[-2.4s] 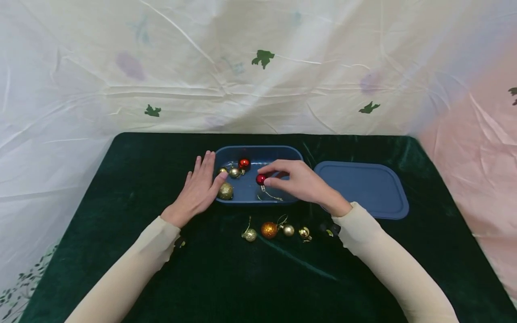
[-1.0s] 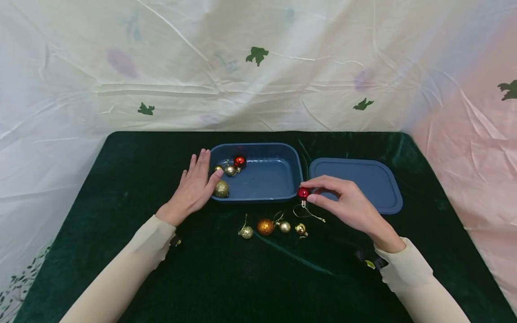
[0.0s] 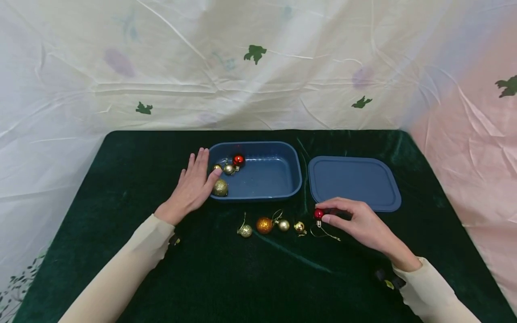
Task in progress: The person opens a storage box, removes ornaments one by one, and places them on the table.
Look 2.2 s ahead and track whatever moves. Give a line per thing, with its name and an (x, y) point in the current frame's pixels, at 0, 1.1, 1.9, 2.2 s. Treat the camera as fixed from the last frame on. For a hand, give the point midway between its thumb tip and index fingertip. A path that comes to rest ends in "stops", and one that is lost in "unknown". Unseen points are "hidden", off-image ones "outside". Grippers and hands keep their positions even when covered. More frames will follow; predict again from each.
small dark red ornament with gold string: (319, 214) (313, 222) stops
right hand: (322, 211) (314, 220) (316, 205) (304, 189)

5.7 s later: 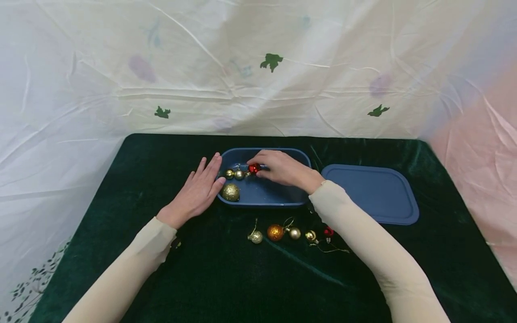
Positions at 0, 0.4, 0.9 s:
larger shiny red ornament: (254, 168) (260, 167) (269, 172)
right hand: (252, 170) (259, 169) (270, 173)

